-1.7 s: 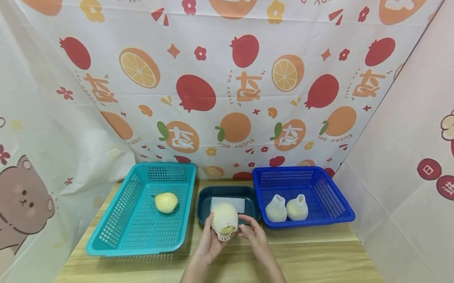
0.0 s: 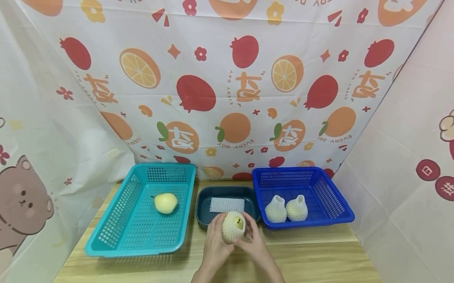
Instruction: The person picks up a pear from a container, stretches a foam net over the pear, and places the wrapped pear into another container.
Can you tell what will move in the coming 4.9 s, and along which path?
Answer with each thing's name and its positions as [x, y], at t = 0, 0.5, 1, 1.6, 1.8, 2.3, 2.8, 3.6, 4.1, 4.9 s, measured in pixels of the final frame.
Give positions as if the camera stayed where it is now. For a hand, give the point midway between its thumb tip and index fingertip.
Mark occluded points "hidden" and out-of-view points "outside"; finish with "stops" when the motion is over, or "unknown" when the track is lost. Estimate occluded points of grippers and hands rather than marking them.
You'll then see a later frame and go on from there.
pear wrapped in white foam net: [233, 226] [239, 228] [241, 233] [234, 229] [233, 228] [237, 225] [244, 225] [294, 213] [311, 215] [326, 210]
left hand: [220, 229] [225, 230] [222, 231] [222, 232] [220, 232] [223, 230] [229, 231] [249, 220] [255, 221] [256, 219]
right hand: [227, 226] [233, 223] [235, 224] [232, 224] [231, 227] [230, 226] [235, 224] [288, 211] [305, 217] [319, 209]

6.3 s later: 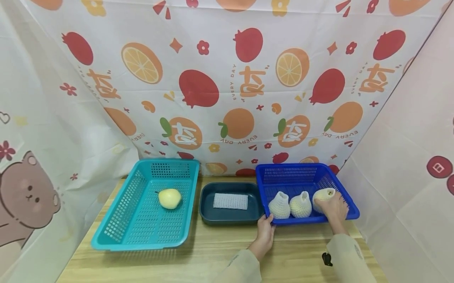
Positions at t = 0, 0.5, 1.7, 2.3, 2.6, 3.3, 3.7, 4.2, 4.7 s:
left hand: [260, 213] [260, 213] [260, 214] [249, 225] [230, 220] [170, 213] [159, 217] [157, 189] [165, 175]
right hand: [316, 198] [312, 203] [306, 196] [268, 208] [242, 214] [181, 232] [165, 233] [167, 232] [169, 231]

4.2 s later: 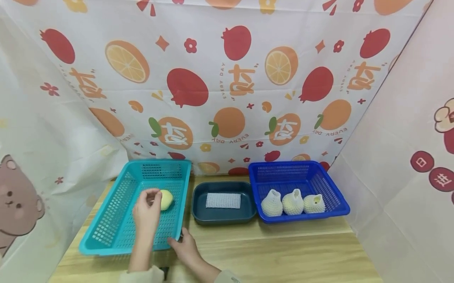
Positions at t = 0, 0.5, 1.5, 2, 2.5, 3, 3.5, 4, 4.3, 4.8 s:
yellow pear: [163, 200] [163, 200] [163, 203] [165, 204] [166, 204] [173, 193] [198, 206] [219, 224] [223, 231] [227, 243]
left hand: [146, 191] [155, 176] [151, 196] unknown
right hand: [158, 234] [160, 233] [159, 233] [158, 233] [160, 233] [183, 213] [201, 202] [206, 221] [212, 228] [217, 237]

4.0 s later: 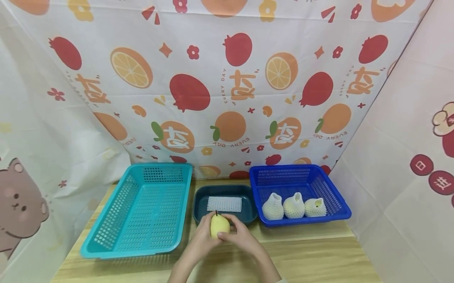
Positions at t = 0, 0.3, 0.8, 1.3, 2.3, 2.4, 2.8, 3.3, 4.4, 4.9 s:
yellow pear: [220, 227] [225, 235] [228, 246] [231, 247] stops
white foam net sleeve: [224, 204] [224, 204] [224, 204] [224, 204] [224, 204] [224, 204] [224, 204] [224, 204] [224, 204] [221, 214]
left hand: [207, 226] [213, 234] [215, 246] [219, 252] [215, 250] [213, 249] [192, 230] [183, 217] unknown
right hand: [207, 224] [214, 231] [218, 241] [218, 246] [217, 247] [217, 247] [221, 237] [223, 221] [220, 207] [222, 215]

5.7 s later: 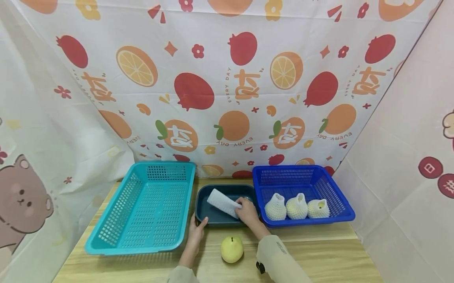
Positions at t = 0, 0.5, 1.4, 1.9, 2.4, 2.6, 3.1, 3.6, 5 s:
white foam net sleeve: [224, 204] [230, 199] [234, 206] [230, 209] [238, 219] [239, 225] [229, 228] [241, 231] [231, 242]
left hand: [187, 215] [187, 215] [193, 223] [214, 227] [214, 226] [212, 225] [210, 222] [222, 235] [206, 245]
right hand: [224, 208] [227, 208] [230, 218] [224, 219] [223, 224] [221, 228] [224, 226] unknown

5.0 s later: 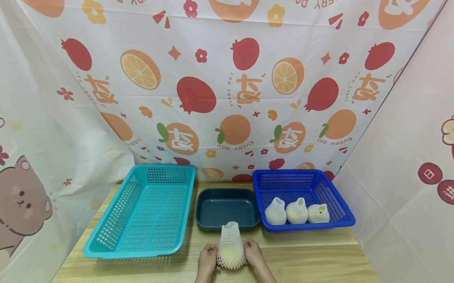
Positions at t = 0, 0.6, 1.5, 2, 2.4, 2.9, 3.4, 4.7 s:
yellow pear: [231, 255] [232, 254] [233, 253] [233, 254] [233, 253] [234, 253] [234, 253] [234, 233]
white foam net sleeve: [231, 246] [232, 246] [232, 246] [233, 250] [232, 251] [233, 251] [233, 250] [234, 231]
left hand: [206, 249] [214, 248] [221, 253] [220, 257] [218, 259] [218, 253] [222, 254] [222, 235]
right hand: [231, 246] [231, 247] [224, 252] [225, 255] [226, 257] [224, 251] [225, 253] [231, 235]

